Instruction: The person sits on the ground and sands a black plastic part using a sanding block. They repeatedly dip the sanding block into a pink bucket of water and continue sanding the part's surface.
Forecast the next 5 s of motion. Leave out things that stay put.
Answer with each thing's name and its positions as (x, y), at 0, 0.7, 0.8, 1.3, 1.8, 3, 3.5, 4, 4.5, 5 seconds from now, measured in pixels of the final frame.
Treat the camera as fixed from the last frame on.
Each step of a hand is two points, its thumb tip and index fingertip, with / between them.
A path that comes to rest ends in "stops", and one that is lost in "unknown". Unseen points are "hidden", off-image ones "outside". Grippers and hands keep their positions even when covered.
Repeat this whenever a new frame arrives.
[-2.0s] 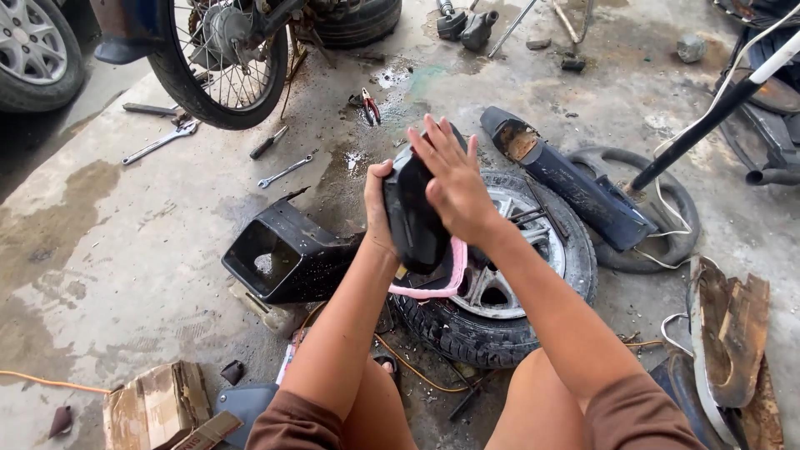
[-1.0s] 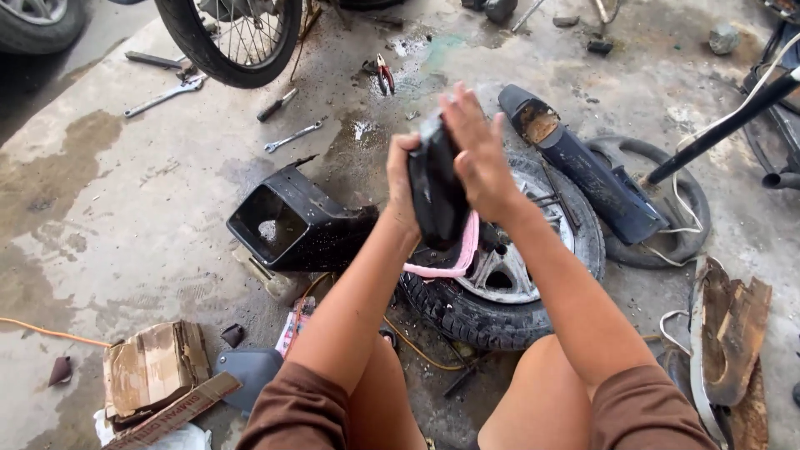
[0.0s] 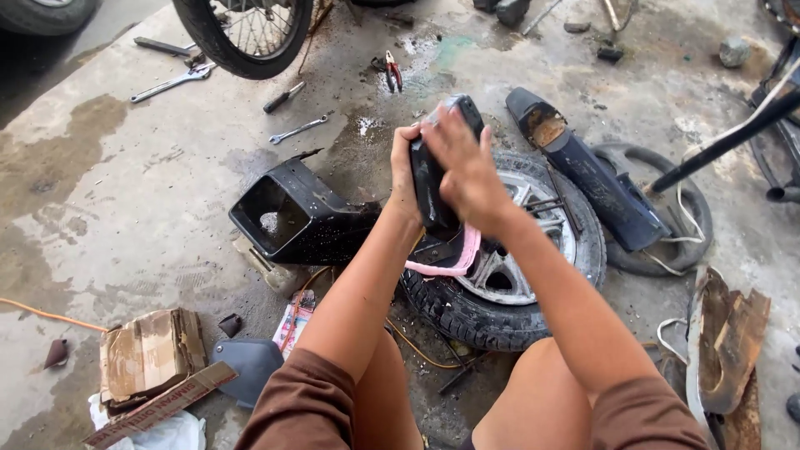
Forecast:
black plastic side cover: (436, 172) (429, 174) (435, 156) (436, 162) (437, 179) (439, 169) (440, 157) (433, 169) (432, 172) (421, 152)
reddish-brown sandpaper piece: hidden hidden hidden (431, 151) hidden hidden (424, 170) (433, 155) (443, 139) hidden
left hand: (415, 128)/(442, 133) (404, 131)/(431, 126) (405, 132)/(436, 129) (406, 128)/(440, 119) (426, 123)/(449, 111) (410, 124)/(436, 130) (399, 125)/(436, 126) (404, 122)/(432, 126) (397, 131)/(428, 129) (380, 122)/(398, 130)
right hand: (440, 181)/(421, 125) (421, 186)/(414, 122) (413, 207)/(397, 137) (416, 219)/(409, 141) (454, 161)/(439, 115) (431, 178)/(420, 132) (418, 229)/(395, 167) (441, 172)/(434, 121) (454, 158)/(423, 112) (431, 223)/(403, 153)

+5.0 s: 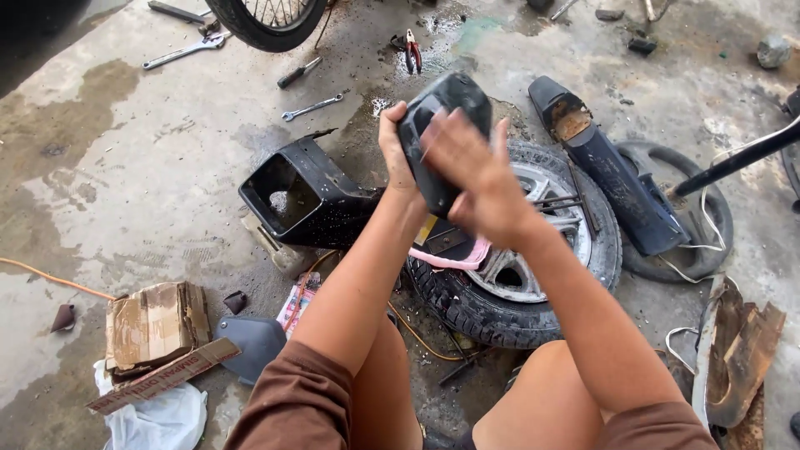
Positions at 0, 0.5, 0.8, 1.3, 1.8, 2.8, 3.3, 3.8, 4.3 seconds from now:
black plastic side cover: (441, 140) (432, 129) (428, 127) (425, 128) (470, 157) (471, 160) (469, 142) (470, 164) (441, 132)
reddish-brown sandpaper piece: hidden hidden hidden (421, 182) hidden hidden (441, 161) hidden hidden
left hand: (400, 104)/(419, 115) (397, 99)/(417, 106) (388, 104)/(410, 106) (384, 99)/(410, 95) (446, 113)/(480, 112) (444, 114)/(475, 121) (434, 92)/(463, 99) (449, 103)/(490, 115) (404, 86)/(438, 100)
right hand: (450, 217)/(424, 140) (433, 255)/(405, 168) (424, 254)/(398, 166) (442, 240)/(412, 156) (488, 151)/(488, 79) (496, 145)/(483, 82) (446, 218)/(428, 128) (460, 204)/(444, 126) (405, 263)/(388, 185)

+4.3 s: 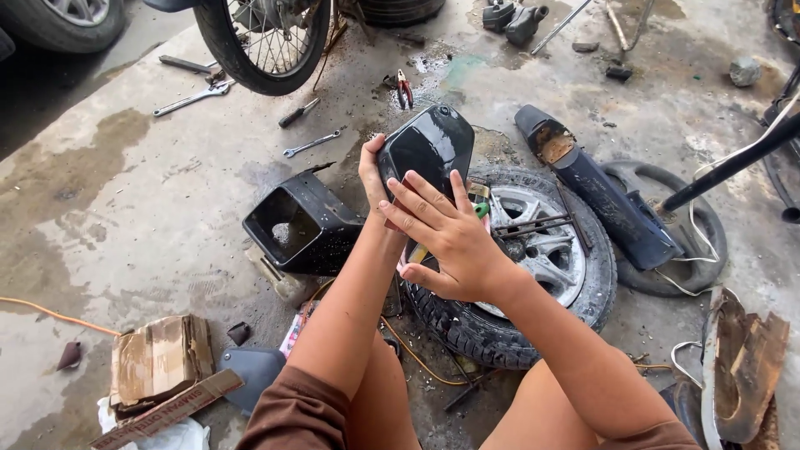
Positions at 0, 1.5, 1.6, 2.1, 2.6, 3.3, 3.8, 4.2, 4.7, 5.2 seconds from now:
black plastic side cover: (426, 160) (427, 173) (424, 170) (407, 163) (443, 169) (432, 182) (442, 185) (462, 194) (460, 201) (433, 204)
reddish-brown sandpaper piece: hidden (449, 181) (446, 181) (467, 182) (491, 184) hidden hidden hidden hidden hidden
left hand: (390, 122)/(422, 132) (395, 144)/(425, 141) (386, 142)/(413, 138) (358, 138)/(385, 135) (401, 139)/(443, 135) (409, 146)/(447, 137) (420, 147)/(456, 140) (462, 158)/(487, 145) (469, 173)/(453, 119) (429, 142)/(434, 121)
right hand: (396, 280)/(378, 210) (435, 213)/(431, 162) (439, 222)/(433, 168) (486, 188)/(462, 168) (487, 159)/(506, 138) (462, 173)/(458, 130) (475, 167)/(465, 136) (508, 152)/(488, 116) (479, 167)/(483, 124) (416, 216)/(440, 157)

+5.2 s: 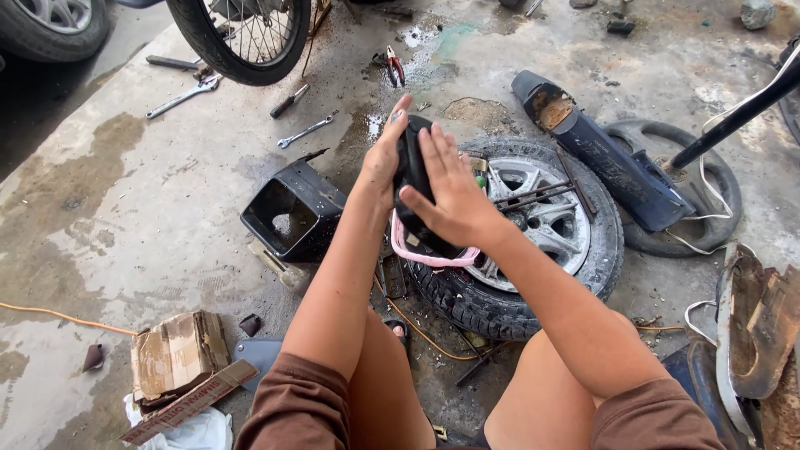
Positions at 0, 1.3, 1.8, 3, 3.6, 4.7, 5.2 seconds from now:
black plastic side cover: (418, 181) (428, 206) (422, 199) (417, 182) (403, 174) (406, 169) (412, 146)
left hand: (406, 117)/(411, 95) (426, 122)/(432, 118) (425, 118)/(440, 129) (414, 104)/(427, 118) (392, 103)/(410, 111) (387, 100)/(405, 102) (409, 102)/(434, 110)
right hand: (397, 194)/(419, 132) (403, 178)/(432, 135) (405, 172)/(436, 125) (402, 191)/(422, 130) (388, 194)/(407, 129) (391, 195)/(414, 130) (396, 188)/(434, 120)

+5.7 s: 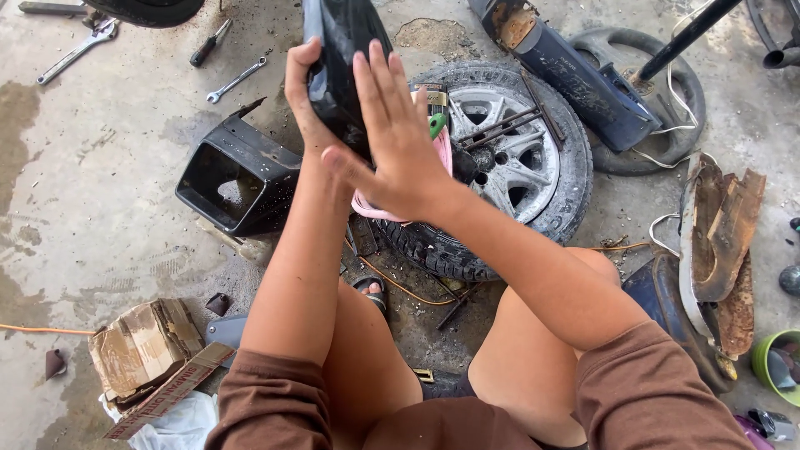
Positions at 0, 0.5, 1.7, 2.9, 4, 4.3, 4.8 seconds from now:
black plastic side cover: (344, 77) (381, 92) (431, 128) (406, 67) (423, 95) (411, 86) (417, 94)
left hand: (312, 46)/(337, 50) (357, 54)/(389, 50) (411, 80)/(441, 95) (357, 35)/(389, 59) (396, 43)/(411, 95) (383, 45)/(410, 91) (391, 45)/(432, 85)
right hand: (327, 153)/(359, 58) (397, 94)/(412, 16) (462, 55)/(470, 2) (370, 177)/(379, 50) (438, 57)/outside (410, 74)/(416, 1) (429, 62)/outside

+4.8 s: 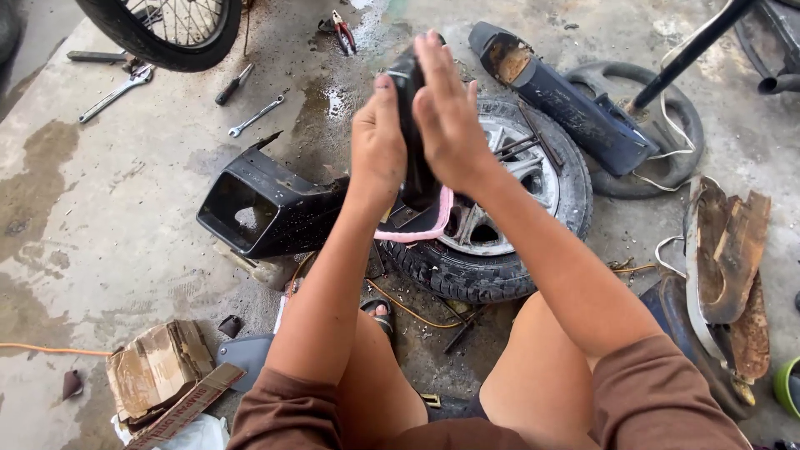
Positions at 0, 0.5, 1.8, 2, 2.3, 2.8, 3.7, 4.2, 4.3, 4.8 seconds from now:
black plastic side cover: (412, 122) (421, 109) (434, 132) (443, 129) (413, 109) (435, 120) (382, 146) (335, 141) (327, 144) (343, 160)
reddish-brown sandpaper piece: hidden hidden hidden hidden (403, 127) (468, 83) (396, 131) (409, 206) (407, 200) (407, 175)
left hand: (389, 82)/(426, 115) (382, 79)/(424, 106) (402, 88)/(396, 133) (414, 89)/(408, 135) (368, 82)/(408, 120) (403, 89)/(387, 134) (353, 94)/(371, 131) (300, 100)/(300, 141) (292, 101)/(291, 143) (311, 115)/(308, 151)
right hand: (420, 95)/(418, 41) (397, 137)/(408, 58) (457, 71)/(431, 42) (482, 61)/(467, 29) (401, 155)/(380, 73) (480, 57)/(475, 13) (397, 132)/(390, 115) (421, 206)/(411, 190) (416, 208)/(408, 194) (402, 171)/(398, 163)

